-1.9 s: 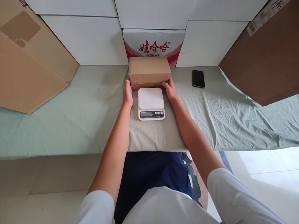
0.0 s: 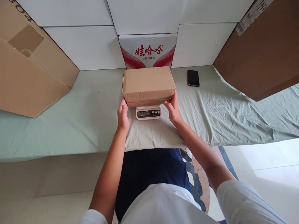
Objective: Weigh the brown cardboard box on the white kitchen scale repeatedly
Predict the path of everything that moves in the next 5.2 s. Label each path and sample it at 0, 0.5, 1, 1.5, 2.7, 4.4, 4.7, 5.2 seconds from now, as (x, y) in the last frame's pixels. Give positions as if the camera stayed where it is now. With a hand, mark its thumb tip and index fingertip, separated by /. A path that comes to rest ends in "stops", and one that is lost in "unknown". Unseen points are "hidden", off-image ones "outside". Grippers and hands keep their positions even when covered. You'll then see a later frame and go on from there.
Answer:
small brown cardboard box: (149, 86) (149, 87) (149, 87) (149, 87) (149, 87) (147, 62) (143, 68) (145, 74)
left hand: (123, 104)/(127, 93) (122, 104)/(126, 94) (111, 104)/(115, 92) (115, 104)/(119, 93) (116, 103)/(122, 92) (116, 82)/(125, 73) (122, 78)/(125, 73) (120, 79)/(129, 76)
right hand: (164, 102)/(169, 87) (165, 102)/(169, 88) (173, 99)/(179, 85) (178, 94)/(180, 87) (173, 94)/(173, 87) unknown

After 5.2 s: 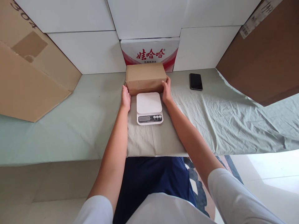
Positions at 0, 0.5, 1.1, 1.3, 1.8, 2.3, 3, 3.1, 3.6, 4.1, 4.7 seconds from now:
small brown cardboard box: (146, 78) (147, 78) (147, 79) (147, 78) (147, 78) (147, 68) (148, 91) stops
left hand: (121, 83)/(130, 80) (123, 83)/(131, 79) (123, 85)/(130, 79) (121, 84)/(126, 79) (123, 85)/(128, 81) (124, 92)/(124, 80) (124, 113)/(125, 100) (125, 114)/(126, 100) (125, 114)/(125, 99) (119, 113)/(118, 98) (118, 113)/(118, 98)
right hand: (163, 81)/(164, 76) (164, 82)/(164, 77) (163, 83)/(164, 78) (164, 82)/(165, 77) (164, 81)/(164, 77) (165, 82)/(171, 65) (165, 106)/(173, 86) (166, 107)/(173, 86) (165, 107)/(173, 87) (174, 104)/(180, 86) (174, 104)/(178, 87)

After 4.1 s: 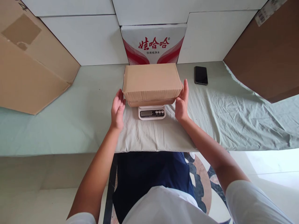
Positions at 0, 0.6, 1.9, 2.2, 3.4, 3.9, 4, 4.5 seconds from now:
left hand: (120, 107)/(119, 91) (119, 107)/(119, 91) (123, 108)/(124, 92) (125, 109)/(125, 92) (126, 109)/(126, 92) stops
right hand: (178, 99)/(185, 79) (178, 98)/(183, 80) (176, 99)/(178, 81) (175, 100)/(176, 82) (174, 99)/(172, 85) (173, 98)/(171, 86) stops

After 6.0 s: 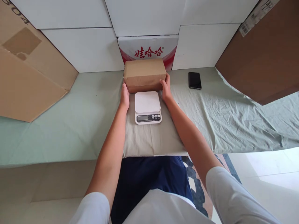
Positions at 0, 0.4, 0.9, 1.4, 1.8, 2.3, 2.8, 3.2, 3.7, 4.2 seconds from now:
small brown cardboard box: (145, 75) (145, 77) (146, 77) (146, 76) (146, 77) (145, 77) (146, 76) (146, 75) (147, 85) (148, 91)
left hand: (122, 83)/(127, 78) (121, 83)/(129, 78) (119, 83)/(128, 78) (119, 83)/(129, 78) (119, 82)/(130, 78) (119, 83)/(130, 78) (120, 82)/(130, 78) (119, 80)/(129, 76) (113, 107)/(125, 94) (119, 111)/(126, 97)
right hand: (161, 78)/(162, 73) (160, 78)/(162, 74) (160, 80)/(162, 75) (160, 81)/(161, 75) (161, 80)/(161, 77) (161, 80)/(161, 77) (161, 81)/(160, 76) (159, 80)/(160, 73) (164, 103)/(169, 83) (165, 106)/(168, 90)

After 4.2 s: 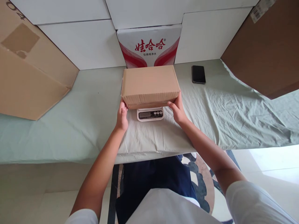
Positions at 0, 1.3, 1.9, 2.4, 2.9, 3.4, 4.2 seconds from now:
left hand: (121, 109)/(128, 94) (119, 107)/(128, 94) (113, 106)/(120, 91) (115, 106)/(121, 91) (114, 106)/(122, 92) (114, 107)/(122, 92) (116, 108)/(125, 94)
right hand: (168, 103)/(171, 85) (170, 100)/(171, 85) (179, 96)/(182, 82) (178, 96)/(181, 82) (178, 96)/(179, 83) (178, 96)/(179, 83) (177, 97)/(177, 83)

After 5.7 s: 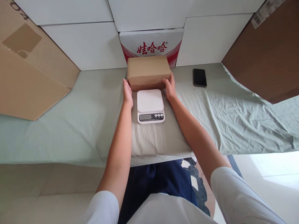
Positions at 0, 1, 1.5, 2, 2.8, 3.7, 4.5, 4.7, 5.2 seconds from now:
small brown cardboard box: (149, 73) (148, 75) (149, 74) (149, 74) (147, 64) (153, 88) stops
left hand: (121, 79)/(130, 75) (106, 79)/(113, 75) (114, 80)/(125, 77) (122, 80)/(132, 77) unknown
right hand: (164, 78)/(165, 70) (176, 77)/(180, 72) unknown

